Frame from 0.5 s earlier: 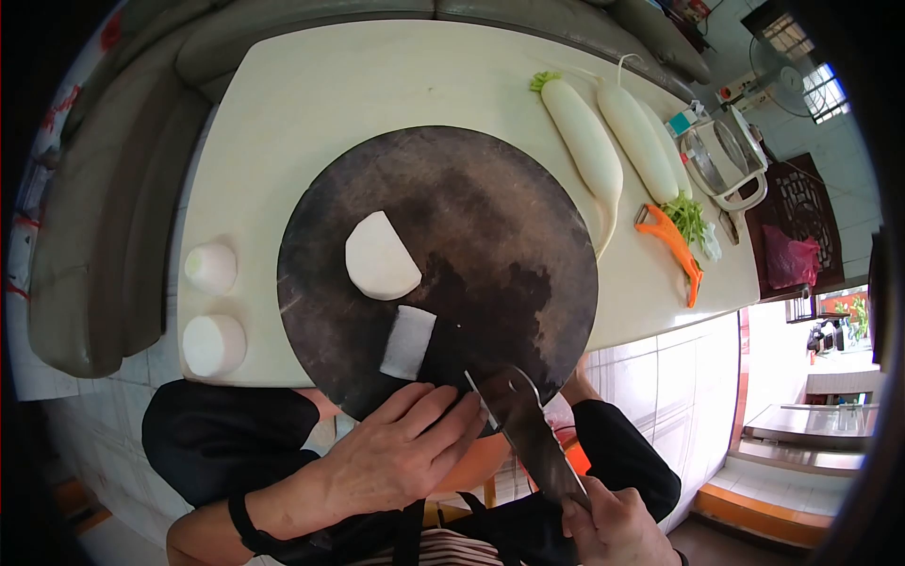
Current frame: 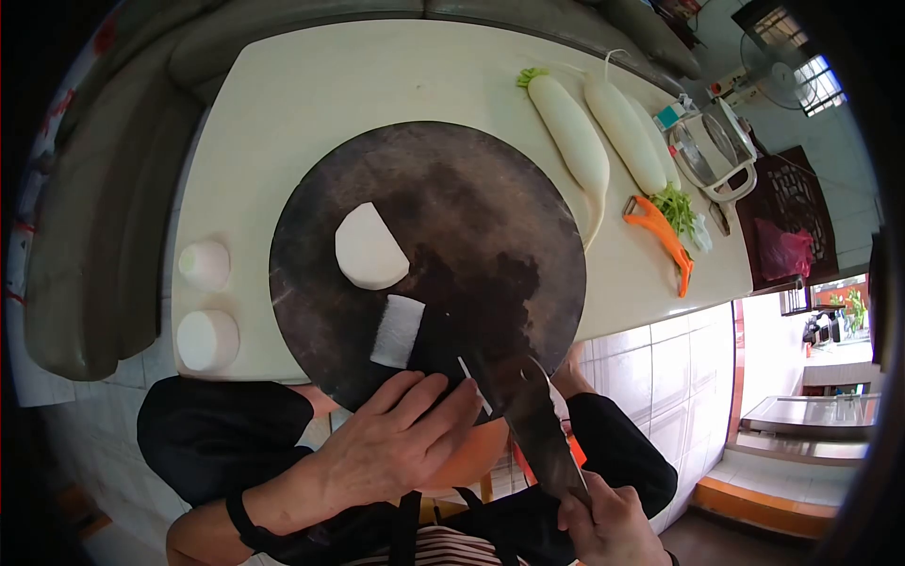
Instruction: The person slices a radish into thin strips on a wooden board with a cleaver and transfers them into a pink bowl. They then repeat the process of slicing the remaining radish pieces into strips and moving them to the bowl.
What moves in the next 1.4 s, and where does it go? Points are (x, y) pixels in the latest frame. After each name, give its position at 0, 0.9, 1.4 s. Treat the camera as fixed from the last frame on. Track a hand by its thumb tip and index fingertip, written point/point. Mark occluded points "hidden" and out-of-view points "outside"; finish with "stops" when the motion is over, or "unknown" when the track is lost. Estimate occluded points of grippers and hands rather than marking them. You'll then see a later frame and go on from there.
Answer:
steel cleaver: (536, 427) (520, 439) (516, 438)
right hand: (571, 498)/(568, 494) (559, 510)/(558, 478) (549, 513)/(549, 479)

